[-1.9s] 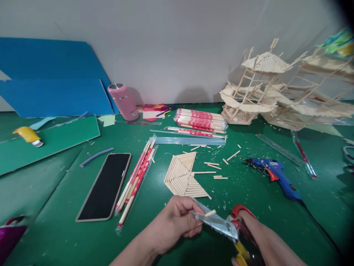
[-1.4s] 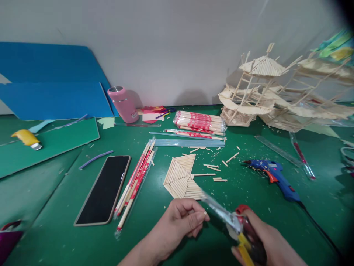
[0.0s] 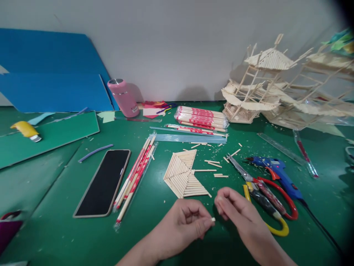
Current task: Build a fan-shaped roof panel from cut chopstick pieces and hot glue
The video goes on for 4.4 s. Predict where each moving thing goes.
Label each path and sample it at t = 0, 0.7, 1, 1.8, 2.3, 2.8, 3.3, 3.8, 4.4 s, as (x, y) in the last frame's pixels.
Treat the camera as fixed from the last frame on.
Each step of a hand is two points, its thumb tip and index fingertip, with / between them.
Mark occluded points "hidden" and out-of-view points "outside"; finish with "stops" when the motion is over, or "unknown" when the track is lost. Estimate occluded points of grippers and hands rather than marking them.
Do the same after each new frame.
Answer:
cut chopstick piece: (212, 220) (211, 230) (202, 205) (193, 198) (193, 199) (194, 198) (194, 197) (198, 194) (198, 194)
left hand: (218, 222)/(213, 229) (215, 230)/(218, 246) (186, 206)/(190, 214) (185, 200)/(186, 198) (185, 199)/(186, 198) (185, 198)/(187, 197) (186, 196)/(187, 198) (186, 195)/(187, 198) (185, 195)/(189, 195)
right hand: (217, 201)/(218, 211) (227, 231)/(221, 231) (214, 207)/(209, 208) (206, 198)/(199, 202) (206, 198)/(200, 201) (205, 198)/(200, 201) (207, 197)/(200, 199) (206, 197)/(204, 191) (216, 194)/(213, 197)

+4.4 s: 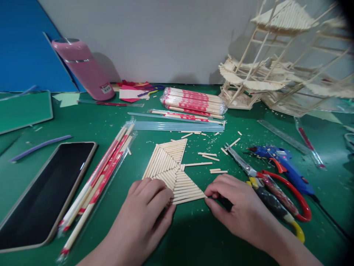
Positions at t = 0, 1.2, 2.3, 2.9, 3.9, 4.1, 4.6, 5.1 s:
left hand: (170, 203)/(176, 203) (170, 209)/(173, 207) (171, 204)/(175, 204) (171, 203)/(174, 204) (170, 207)/(173, 207) (169, 208)/(174, 207) (162, 214)/(174, 204) (168, 203)/(173, 211)

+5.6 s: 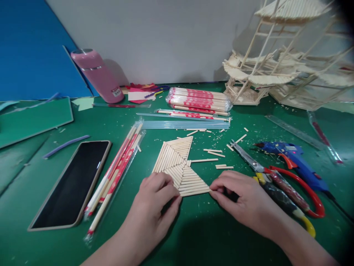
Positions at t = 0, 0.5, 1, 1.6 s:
cut chopstick piece: (196, 193) (195, 194) (197, 193) (203, 190)
left hand: (176, 195)/(181, 202) (175, 205)/(180, 198) (180, 198)/(185, 197) (189, 201)/(190, 199)
right hand: (215, 191)/(213, 196) (215, 192)/(212, 195) (215, 191)/(213, 197) (222, 186)/(217, 186)

